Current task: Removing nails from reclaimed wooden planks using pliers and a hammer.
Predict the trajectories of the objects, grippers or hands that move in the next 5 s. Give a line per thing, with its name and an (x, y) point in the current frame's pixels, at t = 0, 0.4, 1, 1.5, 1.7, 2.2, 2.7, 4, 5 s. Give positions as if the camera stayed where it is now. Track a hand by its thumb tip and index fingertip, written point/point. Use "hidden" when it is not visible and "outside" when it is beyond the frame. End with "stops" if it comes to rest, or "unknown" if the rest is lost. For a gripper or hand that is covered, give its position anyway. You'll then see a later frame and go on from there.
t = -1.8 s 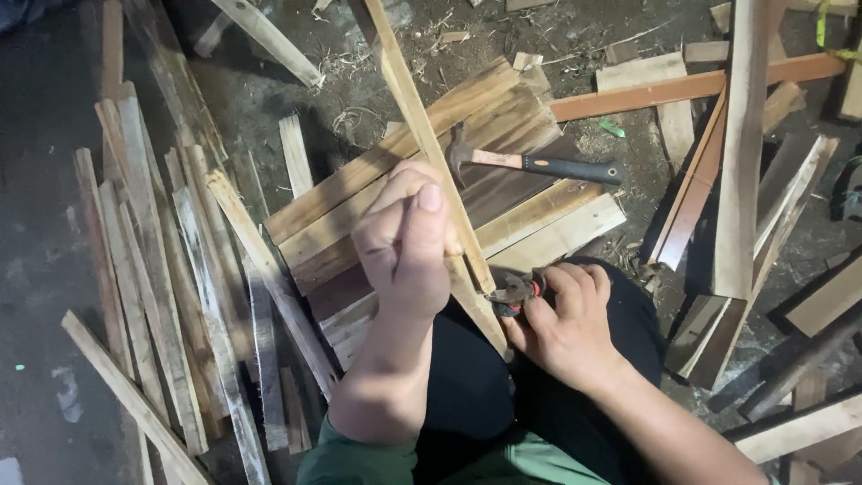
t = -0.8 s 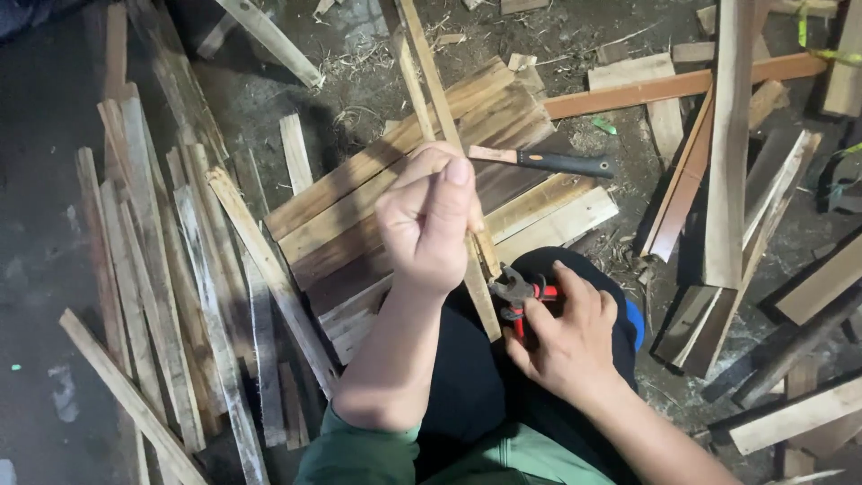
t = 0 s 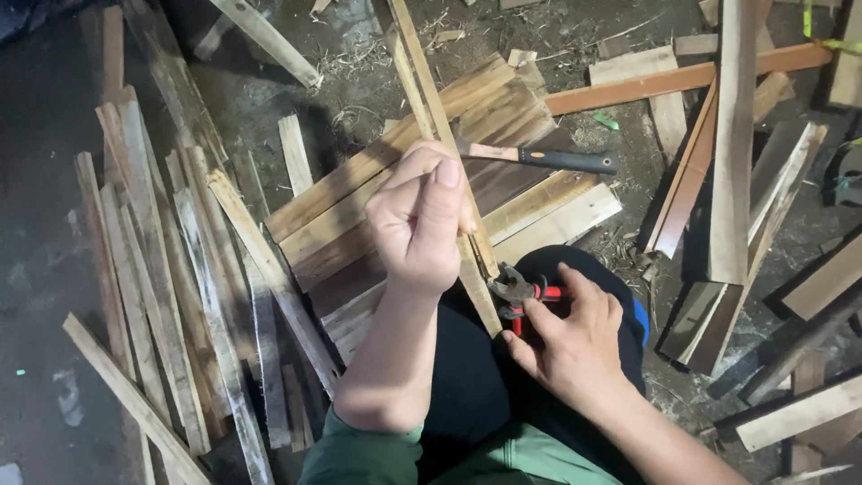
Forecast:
red-handled pliers: (523, 294) (510, 288) (493, 296) (502, 291) (511, 283) (536, 303) (551, 302) (504, 304) (521, 317)
frame of nailed wooden planks: (440, 128) (408, 152) (385, 159) (370, 160) (374, 158) (379, 162) (363, 163) (321, 203) (342, 180)
left hand: (452, 170)/(464, 234) (372, 174)/(406, 237) (334, 175)/(385, 243) (353, 189)/(398, 254) (382, 201)/(416, 262) (337, 178)/(382, 247) (324, 181)/(365, 237) (239, 269)/(298, 317) (350, 252)/(363, 304)
right hand: (509, 337)/(529, 299) (521, 322)/(533, 288) (496, 304)/(514, 257) (508, 308)/(526, 260) (531, 305)/(539, 251) (538, 317)/(565, 311) (554, 317)/(555, 321) (537, 311)/(519, 334) (543, 323)/(533, 350)

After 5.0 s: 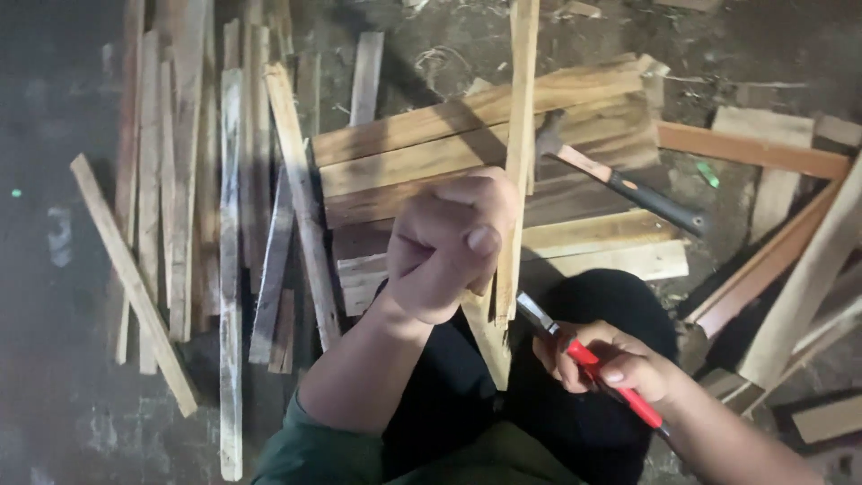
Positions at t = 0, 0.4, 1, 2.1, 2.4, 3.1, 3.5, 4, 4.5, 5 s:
red-handled pliers: (582, 354) (597, 356) (547, 275) (544, 263) (547, 263) (669, 277) (660, 325) (664, 319) (672, 309) (689, 286)
frame of nailed wooden planks: (520, 151) (578, 147) (531, 131) (508, 134) (495, 136) (530, 153) (587, 156) (633, 158) (562, 146) (573, 143)
left hand: (499, 243)/(470, 296) (565, 257)/(510, 280) (472, 170)/(460, 255) (460, 162)/(464, 239) (461, 171)/(466, 244) (477, 158)/(465, 232) (612, 182)/(567, 244) (616, 172)/(578, 245) (572, 223)/(552, 265) (572, 244)/(544, 269)
right hand: (611, 376)/(575, 390) (606, 387)/(588, 381) (531, 290)/(552, 293) (525, 263)/(544, 267) (538, 262)/(550, 263) (642, 303)/(655, 302) (644, 312)/(648, 309) (644, 305)/(660, 276) (526, 325)/(540, 209) (525, 312)/(526, 235)

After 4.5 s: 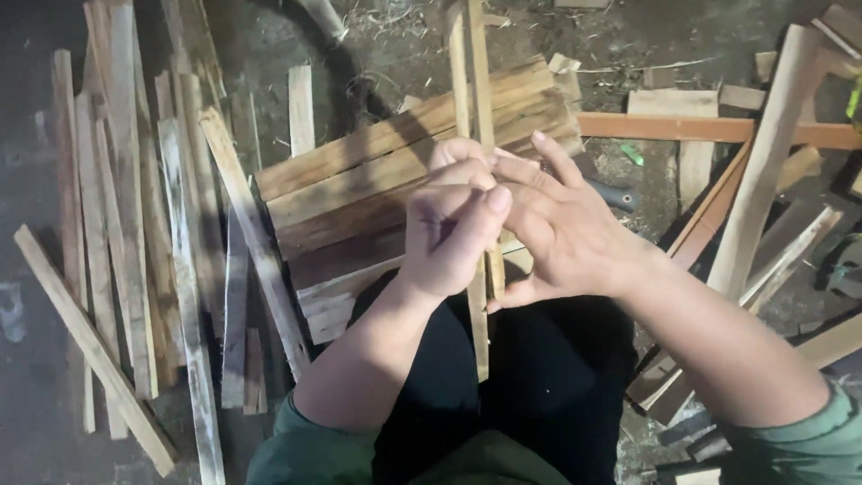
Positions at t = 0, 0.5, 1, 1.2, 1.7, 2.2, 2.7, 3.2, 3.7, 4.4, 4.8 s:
frame of nailed wooden planks: (482, 128) (493, 124) (512, 113) (514, 114) (511, 125) (493, 131) (493, 134) (570, 142) (557, 139) (638, 90) (584, 77)
left hand: (500, 197)/(492, 241) (503, 217)/(484, 246) (557, 206)/(531, 248) (550, 191)/(528, 240) (567, 232)/(547, 273) (571, 245)/(533, 280) (588, 252)/(539, 281) (589, 247)/(551, 277) (591, 233)/(551, 270) (546, 215)/(521, 266) (545, 300)/(515, 315)
right hand: (485, 304)/(478, 191) (484, 292)/(471, 218) (529, 152)/(498, 186) (529, 165)/(501, 186) (504, 212)/(484, 199) (495, 224)/(478, 196) (500, 228)/(479, 192) (534, 222)/(533, 195) (535, 211)/(547, 224) (573, 141)/(595, 94) (551, 104)/(555, 95)

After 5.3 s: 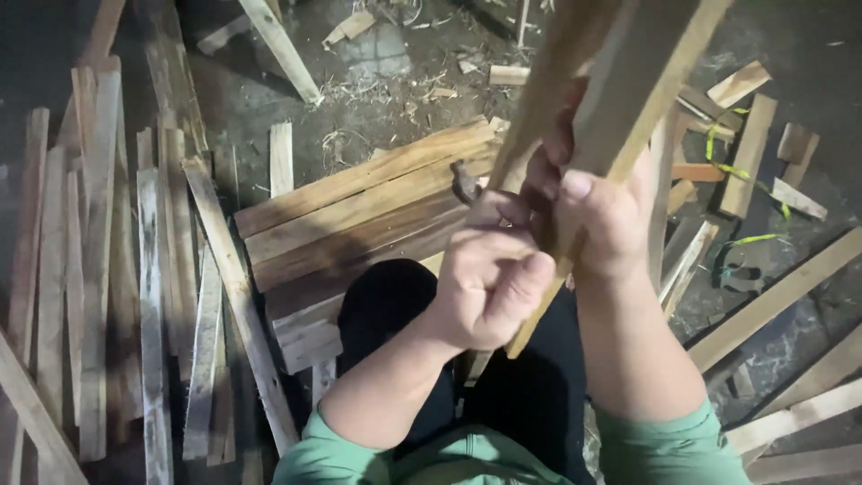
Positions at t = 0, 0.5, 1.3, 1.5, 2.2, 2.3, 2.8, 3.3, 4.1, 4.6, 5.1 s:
frame of nailed wooden planks: (606, 141) (597, 132) (591, 160) (587, 154) (608, 134) (580, 124) (639, 141) (571, 137) (622, 121) (578, 141) (631, 104)
left hand: (548, 267)/(540, 290) (544, 252)/(542, 271) (591, 292)/(544, 304) (592, 306)/(546, 324) (556, 277)/(540, 297) (556, 279)/(535, 300) (568, 257)/(553, 281) (564, 263)/(543, 293) (562, 234)/(537, 269) (563, 258)/(532, 289) (572, 245)/(539, 274)
right hand: (563, 181)/(576, 89) (589, 121)/(579, 121) (591, 117)/(591, 74) (580, 124)/(582, 78) (562, 164)/(580, 77) (543, 139)/(546, 76) (582, 182)/(602, 84) (557, 105)/(556, 80) (588, 134)/(611, 58) (582, 94)/(572, 85) (595, 125)/(613, 57)

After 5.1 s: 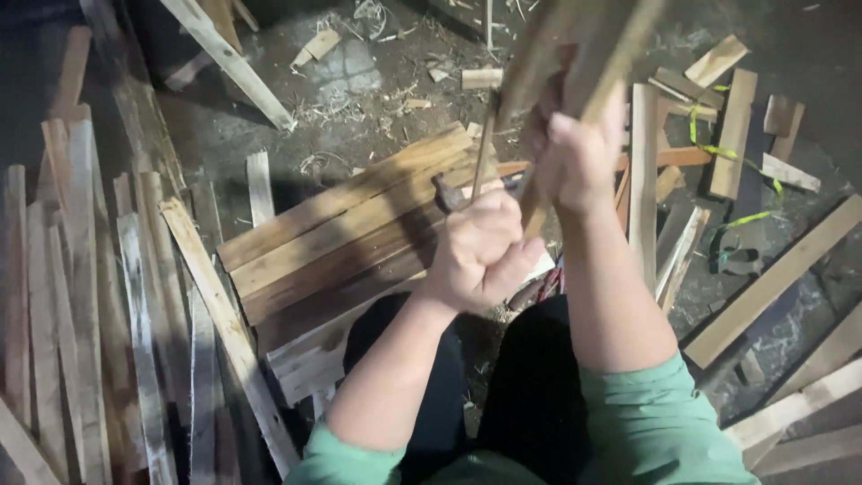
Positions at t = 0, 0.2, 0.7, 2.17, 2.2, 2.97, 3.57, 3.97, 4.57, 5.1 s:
frame of nailed wooden planks: (582, 108) (538, 144) (583, 116) (593, 150) (589, 154) (657, 177) (668, 197) (688, 198) (619, 196) (668, 210)
left hand: (535, 246)/(507, 276) (543, 283)/(489, 319) (535, 234)/(495, 273) (553, 254)/(517, 287) (552, 246)/(518, 278) (542, 268)/(514, 282) (588, 450)/(566, 420) (482, 349)/(499, 343) (475, 203)/(482, 207) (455, 163)/(427, 129)
right hand: (555, 130)/(566, 65) (541, 118)/(535, 114) (545, 137)/(579, 75) (605, 129)/(587, 124) (611, 126)/(593, 119) (707, 123)/(697, 46) (721, 168)/(704, 88) (749, 181)/(703, 88) (678, 159)/(655, 68) (746, 182)/(741, 135)

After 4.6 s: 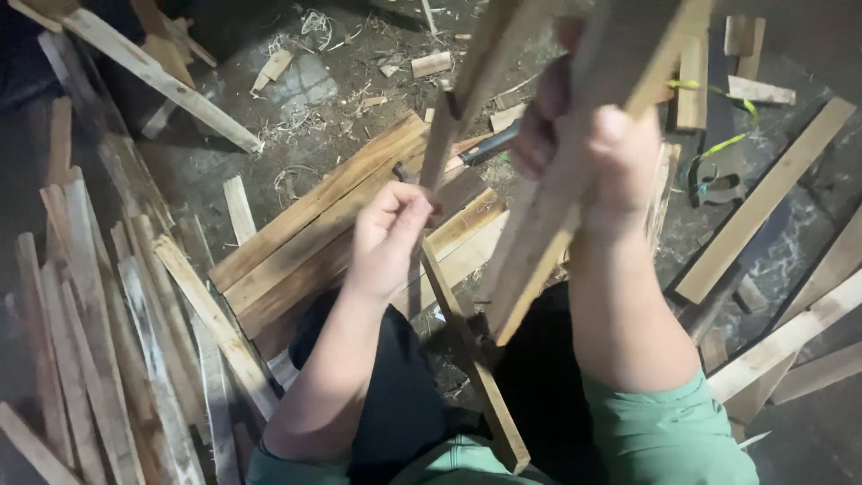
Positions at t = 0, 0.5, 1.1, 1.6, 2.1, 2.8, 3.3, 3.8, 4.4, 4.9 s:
red-handled pliers: (507, 268) (507, 268) (507, 268) (507, 268) (507, 268) (507, 268) (526, 165) (530, 167) (538, 181) (453, 199)
frame of nailed wooden planks: (572, 168) (622, 175) (707, 260) (535, 187) (526, 232) (508, 217) (508, 217) (508, 217) (510, 220) (498, 198)
left hand: (424, 200)/(434, 203) (411, 158)/(379, 127) (429, 157)/(410, 111) (320, 10)/outside (331, 144)/(342, 106) (416, 225)/(420, 228) (442, 282)/(440, 285) (437, 278)/(444, 289) (454, 270)/(452, 278) (441, 253)/(441, 257)
right hand: (598, 132)/(568, 36) (684, 139)/(676, 89) (838, 147)/(799, 33) (610, 119)/(584, 113) (528, 213)/(531, 215) (532, 198)/(527, 217) (541, 245)/(554, 250) (548, 241)/(558, 250) (554, 247)/(564, 255) (499, 269)/(507, 264)

